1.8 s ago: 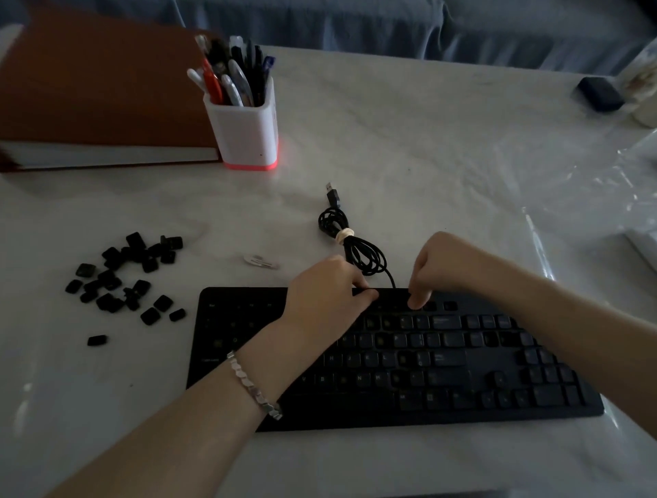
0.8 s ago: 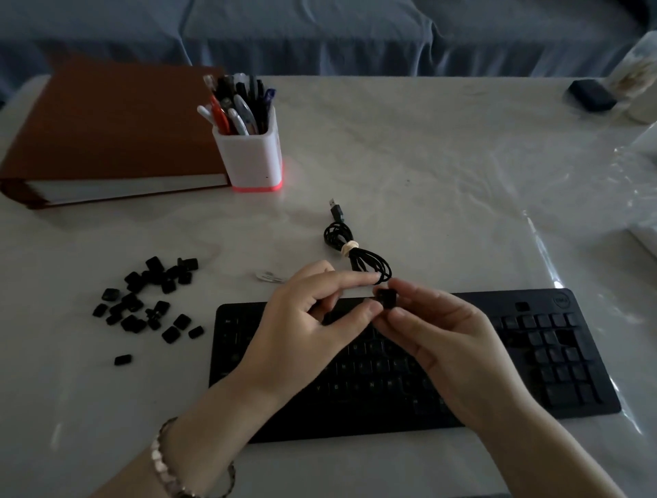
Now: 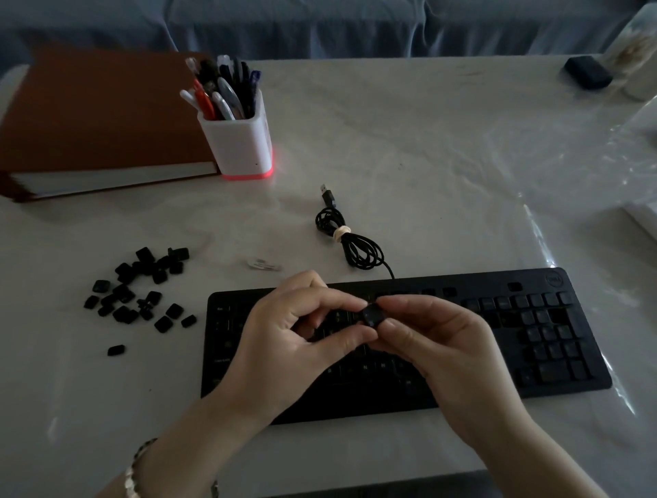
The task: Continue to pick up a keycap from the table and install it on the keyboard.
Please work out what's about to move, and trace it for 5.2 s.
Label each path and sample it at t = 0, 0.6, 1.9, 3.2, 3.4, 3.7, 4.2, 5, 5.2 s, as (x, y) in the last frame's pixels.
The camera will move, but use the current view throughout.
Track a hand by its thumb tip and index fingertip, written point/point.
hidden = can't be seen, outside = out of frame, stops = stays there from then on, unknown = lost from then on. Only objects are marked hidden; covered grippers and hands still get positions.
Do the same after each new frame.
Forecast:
small black keycap: (372, 314) (352, 343) (359, 313) (361, 313) (362, 311) (360, 310) (360, 313) (357, 306) (356, 307)
left hand: (377, 329)/(373, 295) (362, 359)/(351, 328) (300, 296)/(293, 270) (300, 297)/(291, 269) (300, 297)/(292, 268) (300, 296)/(292, 269) (301, 295)/(293, 266) (300, 297)/(291, 268) (300, 299)/(292, 272)
right hand: (391, 337)/(374, 308) (370, 354)/(348, 336) (349, 323)/(354, 296) (352, 322)/(348, 302) (356, 312)/(349, 303) (355, 308)/(348, 306) (354, 315)/(349, 313) (354, 310)/(352, 309) (353, 306)/(348, 309)

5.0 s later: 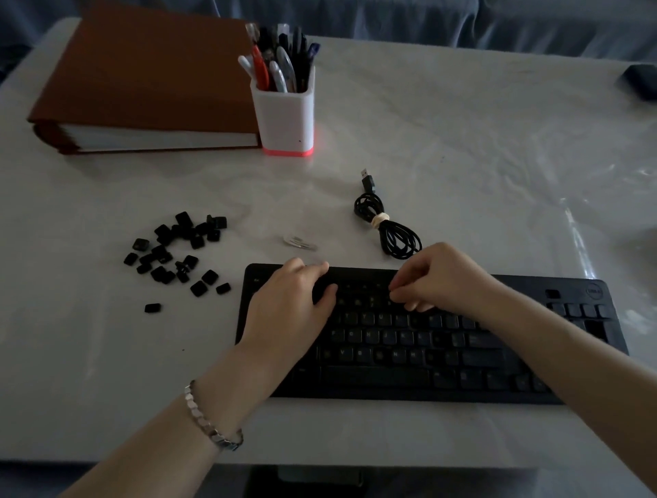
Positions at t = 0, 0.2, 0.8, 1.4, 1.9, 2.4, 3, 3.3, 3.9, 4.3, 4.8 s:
square black keycap: hidden hidden hidden hidden hidden (312, 285) (363, 276) (385, 270) (388, 292) (393, 307) (417, 326)
small black keycap: hidden hidden hidden hidden hidden (303, 280) (333, 285) hidden hidden hidden hidden
left hand: (337, 277)/(329, 248) (337, 279)/(329, 252) (337, 276)/(331, 247) (337, 276)/(330, 247) (336, 272)/(330, 243) (306, 248)/(330, 242) (332, 248)/(368, 248) (376, 273)/(386, 254) (400, 310)/(397, 272) (402, 316)/(397, 294) (416, 338)/(417, 320)
right hand: (388, 297)/(388, 295) (388, 293)/(384, 295) (384, 296)/(374, 281) (389, 303)/(380, 288) (387, 295)/(378, 289) (390, 290)/(379, 283) (358, 277)/(351, 275) (394, 272)/(368, 289) (427, 290)/(379, 283) (411, 317)/(384, 303) (403, 331)/(403, 317)

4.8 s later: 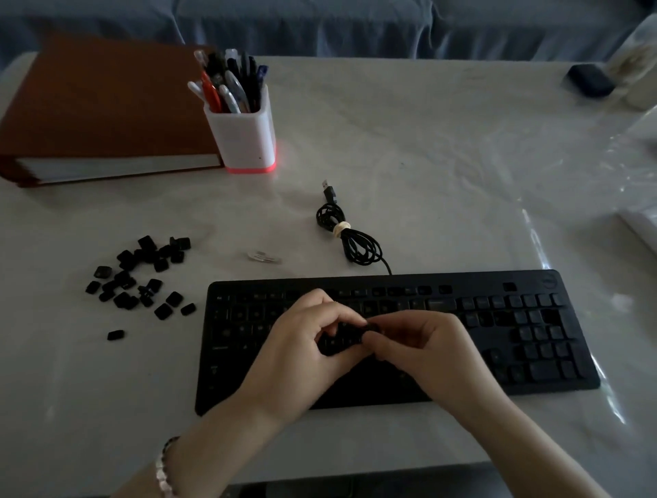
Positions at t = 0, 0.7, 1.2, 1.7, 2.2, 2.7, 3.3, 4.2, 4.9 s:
square black keycap: (371, 331) (288, 321) (283, 329) (281, 327) hidden hidden hidden hidden hidden
small black keycap: hidden hidden hidden hidden (232, 317) (277, 300) (311, 305) (510, 282) (509, 290)
left hand: (373, 343)/(371, 325) (228, 303)/(216, 322) (224, 302)/(213, 327) (167, 312)/(186, 287) (257, 319)/(251, 238) (275, 303)/(282, 265) (304, 311)/(317, 289) (413, 317)/(389, 282) (409, 315)/(388, 282)
right hand: (358, 337)/(356, 323) (276, 327)/(275, 305) (271, 331)/(271, 316) (283, 338)/(283, 325) (235, 319)/(228, 322) (289, 304)/(277, 308) (310, 330)/(305, 301) (510, 286)/(502, 274) (506, 294)/(502, 283)

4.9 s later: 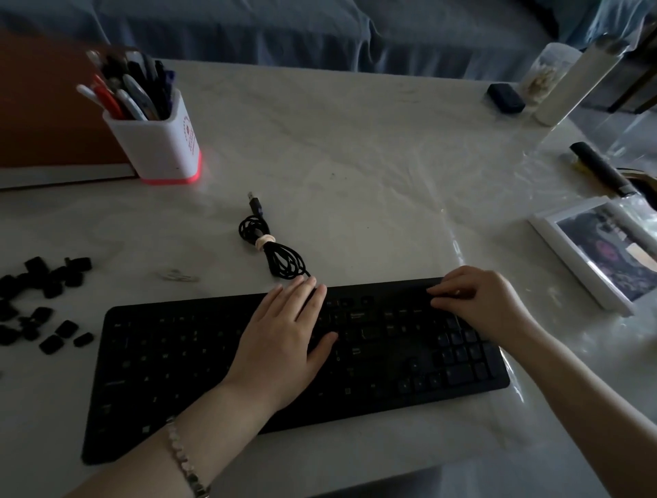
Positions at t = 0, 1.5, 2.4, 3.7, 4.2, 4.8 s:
square black keycap: (67, 330) (67, 330) hidden (172, 340) (267, 348) (293, 336)
left hand: (330, 329)/(314, 294) (59, 349)/(37, 312) outside (159, 363)/(168, 318) (269, 364)/(262, 334) (305, 347)/(296, 323)
right hand: (428, 300)/(423, 290) (151, 313)/(131, 302) (32, 326)/(17, 317) (176, 356)/(159, 329) (268, 353)/(237, 336) (301, 345)/(289, 335)

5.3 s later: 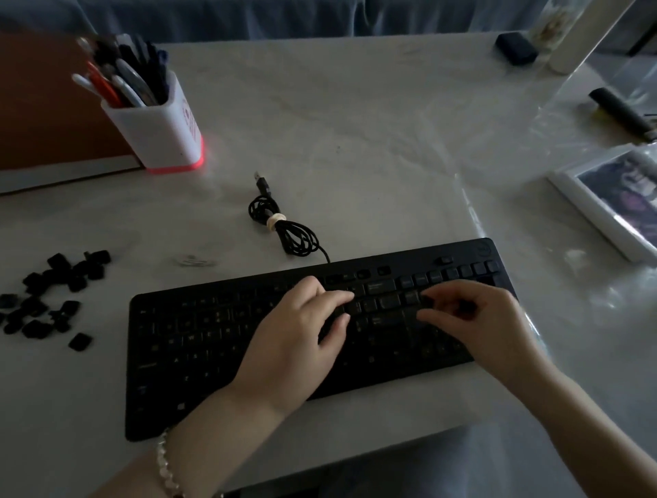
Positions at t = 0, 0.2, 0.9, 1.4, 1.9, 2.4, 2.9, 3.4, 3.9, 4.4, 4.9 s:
square black keycap: (426, 303) (440, 289) (425, 295) (424, 291) hidden hidden hidden hidden hidden hidden hidden
small black keycap: hidden hidden hidden hidden (348, 275) (268, 298) (250, 293) (256, 307) (276, 341) (311, 331) (338, 257)
left hand: (353, 314)/(356, 291) (352, 321)/(340, 279) (343, 316)/(323, 273) (342, 318)/(324, 275) (298, 278)/(308, 265) (295, 302)/(293, 251) (273, 297)/(262, 255) (277, 309)/(266, 268) (290, 355)/(292, 332) (302, 329)/(309, 322) (210, 287)/(233, 267)
right hand: (416, 314)/(421, 296) (433, 300)/(429, 280) (421, 292)/(419, 295) (424, 309)/(427, 288) (348, 265)/(323, 249) (272, 290)/(256, 295) (274, 302)/(238, 291) (272, 324)/(255, 308) (284, 351)/(271, 331) (309, 343)/(303, 330) (335, 264)/(330, 257)

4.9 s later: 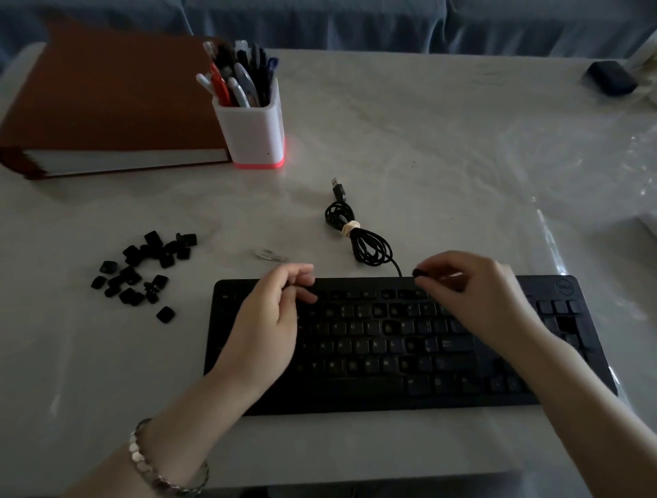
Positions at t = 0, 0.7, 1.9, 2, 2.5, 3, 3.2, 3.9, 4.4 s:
small black keycap: (419, 274) (391, 292) hidden hidden hidden hidden hidden hidden hidden
small black keycap: hidden hidden (340, 299) (339, 314) (317, 319) (255, 289) (251, 294) hidden hidden
left hand: (293, 284)/(321, 269) (298, 295)/(307, 277) (355, 313)/(345, 288) (343, 320)/(348, 296) (230, 302)/(239, 284) (222, 299)/(222, 274) (222, 298)/(222, 275) (185, 306)/(186, 285) (165, 300)/(170, 302)
right hand: (412, 280)/(411, 273) (385, 294)/(381, 285) (349, 311)/(343, 291) (337, 334)/(335, 311) (310, 327)/(306, 316) (254, 291)/(249, 278) (253, 296)/(250, 283) (249, 290)/(252, 285) (258, 311)/(250, 289)

